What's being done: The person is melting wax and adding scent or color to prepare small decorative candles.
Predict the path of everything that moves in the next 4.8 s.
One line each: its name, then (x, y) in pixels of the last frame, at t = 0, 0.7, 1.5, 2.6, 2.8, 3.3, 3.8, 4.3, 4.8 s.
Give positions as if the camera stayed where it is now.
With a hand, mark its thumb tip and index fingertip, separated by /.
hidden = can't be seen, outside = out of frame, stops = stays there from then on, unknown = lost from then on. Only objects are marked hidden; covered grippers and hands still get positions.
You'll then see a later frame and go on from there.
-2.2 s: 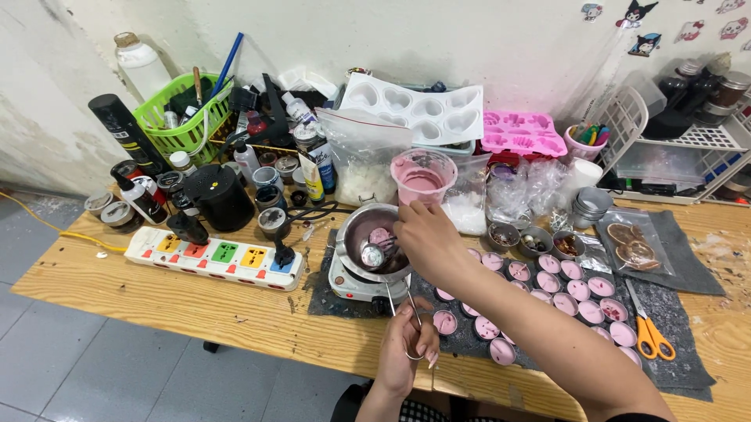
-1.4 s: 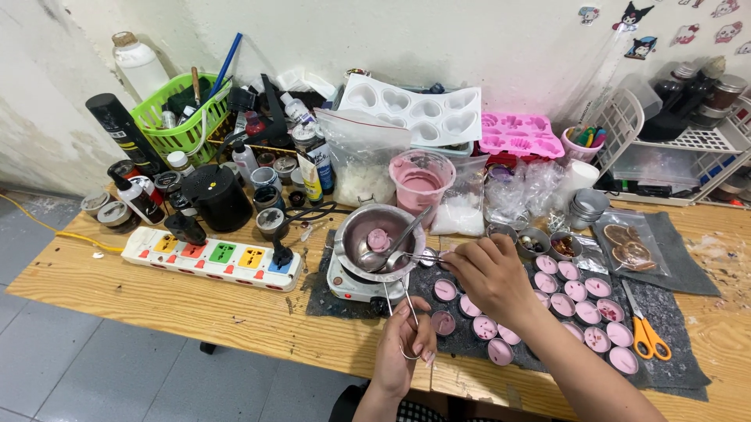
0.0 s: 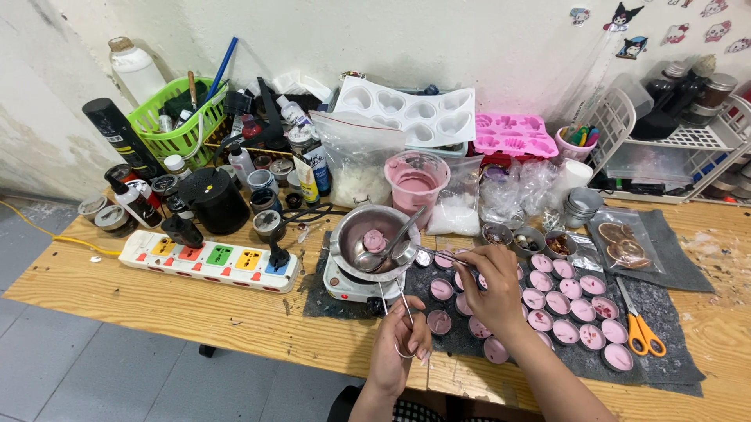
metal tweezers: (441, 254) (467, 246) (395, 245) (451, 243) (450, 243) (464, 262) (445, 261) (539, 246) (435, 277)
empty aluminum tealight cup: (402, 253) (391, 257) (378, 261) (408, 240) (406, 241) (435, 274) (425, 273) stops
right hand: (456, 266)/(458, 257) (483, 258)/(487, 248) (406, 253)/(409, 245) (459, 251)/(461, 243) (457, 252)/(459, 243) (471, 269)/(472, 260) (455, 271)/(459, 262) (545, 272)/(552, 260) (424, 293)/(429, 276)

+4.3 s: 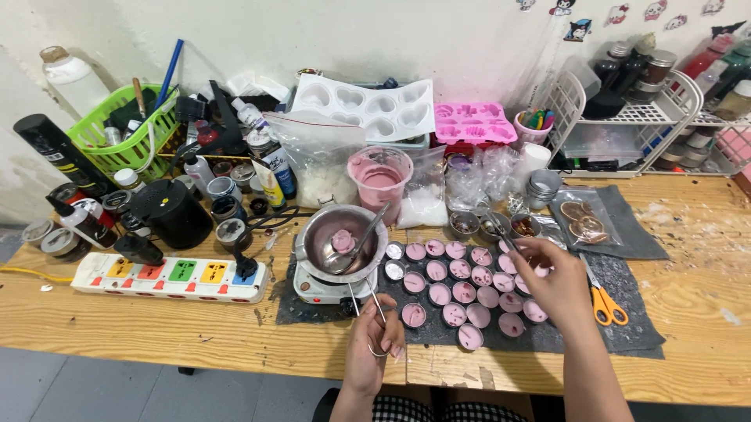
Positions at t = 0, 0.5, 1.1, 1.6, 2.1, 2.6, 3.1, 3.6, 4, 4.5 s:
metal spoon: (364, 238) (364, 238) (368, 239) (368, 223) (368, 218) (371, 219) (373, 223) (365, 221) (368, 223) (370, 230)
metal tweezers: (502, 232) (405, 273) (402, 287) stops
round pink wax piece: (343, 240) (343, 240) (347, 243) (339, 253) (340, 238) (346, 253) (363, 254) (344, 243) (350, 257) (349, 259)
left hand: (369, 305)/(394, 306) (371, 303)/(396, 306) (367, 305)/(393, 308) (356, 301)/(378, 296) (335, 306)/(326, 283) (328, 302)/(312, 281) stops
right hand: (512, 256)/(518, 244) (398, 288)/(402, 271) (383, 219)/(376, 219) (390, 230)/(382, 221) (387, 232)/(381, 221) (393, 220)/(384, 216) (405, 214)/(396, 213) (390, 237)/(383, 227) (394, 222)/(385, 219) (393, 222)/(386, 222)

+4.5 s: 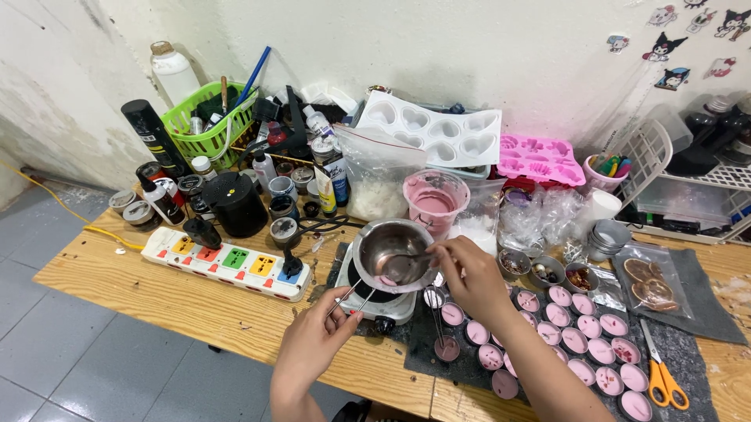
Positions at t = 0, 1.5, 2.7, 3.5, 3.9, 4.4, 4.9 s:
round pink wax piece: (388, 279) (391, 268) (402, 270) (390, 279) (380, 265) (395, 262) (391, 275)
right hand: (439, 251)/(432, 250) (438, 261)/(432, 253) (434, 269)/(429, 258) (439, 276)/(433, 266) (433, 276)/(425, 263) (432, 270)/(426, 259) (428, 275)/(424, 266)

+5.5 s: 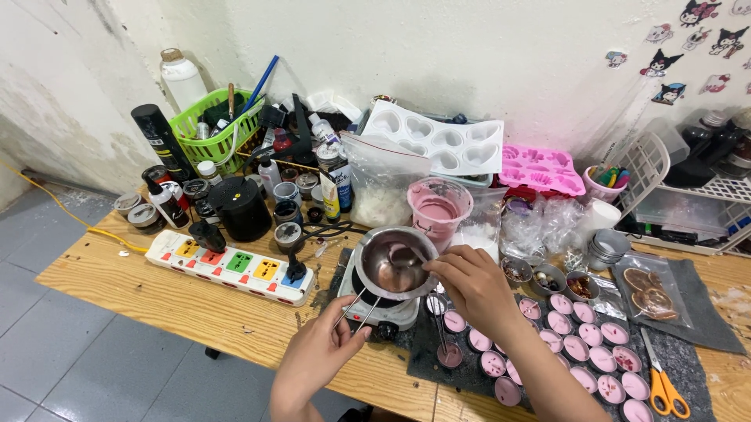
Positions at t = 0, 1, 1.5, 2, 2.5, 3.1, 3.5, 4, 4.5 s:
round pink wax piece: (400, 259) (403, 274) (395, 256) (391, 266) (395, 285) (394, 283) stops
left hand: (368, 334)/(354, 299) (374, 338)/(360, 333) (375, 338)/(360, 338) (376, 341)/(358, 345) (382, 340)/(357, 351) (363, 321)/(352, 348) (317, 219)/(304, 222) (336, 180)/(323, 172) (320, 177)/(322, 180)

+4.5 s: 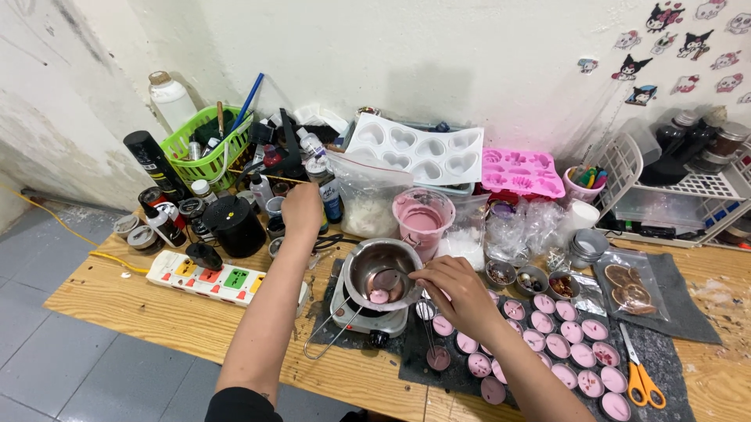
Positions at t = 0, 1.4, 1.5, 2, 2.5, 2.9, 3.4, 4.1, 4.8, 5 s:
round pink wax piece: (379, 297) (387, 297) (387, 296) (383, 295) (381, 296) (381, 293) (381, 294) (384, 290) (382, 279) (381, 281)
left hand: (310, 194)/(312, 197) (399, 335)/(416, 337) (401, 333)/(413, 339) (395, 334)/(411, 343) (312, 201)/(305, 192) (318, 179)/(316, 177) (329, 182)/(316, 189) (406, 336)/(426, 334) (392, 336)/(401, 345) (388, 336)/(398, 344)

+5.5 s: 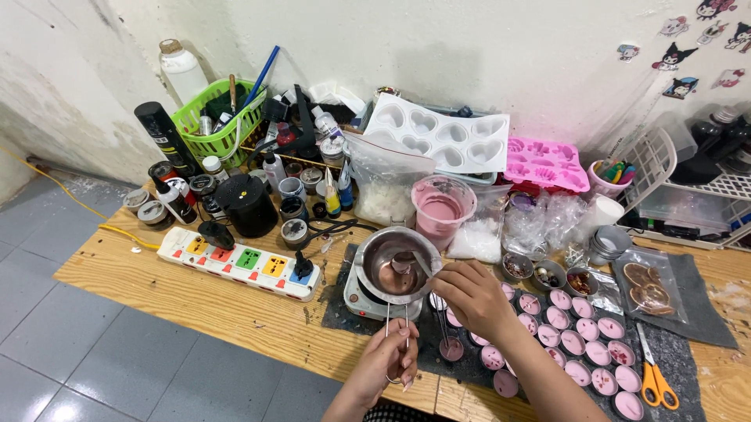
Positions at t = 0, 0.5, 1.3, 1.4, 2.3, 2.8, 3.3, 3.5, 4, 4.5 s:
round pink wax piece: (401, 264) (401, 266) (404, 277) (404, 276) (406, 275) (400, 275) (408, 285) (407, 277) (404, 275) (412, 269)
left hand: (405, 328)/(414, 336) (406, 328)/(414, 336) (403, 328)/(413, 334) (402, 328)/(412, 335) (402, 329)/(413, 335) (402, 329)/(413, 335) (404, 330)/(415, 335) (407, 334)/(415, 335) (411, 341)/(416, 339) (386, 335)/(386, 322)
right hand: (438, 293)/(432, 280) (439, 298)/(428, 285) (443, 276)/(442, 269) (460, 265)/(456, 260) (438, 308)/(429, 293) (434, 287)/(432, 278) (440, 287)/(438, 278) (444, 282)/(442, 272) (441, 287)/(438, 276) (441, 288)/(439, 277)

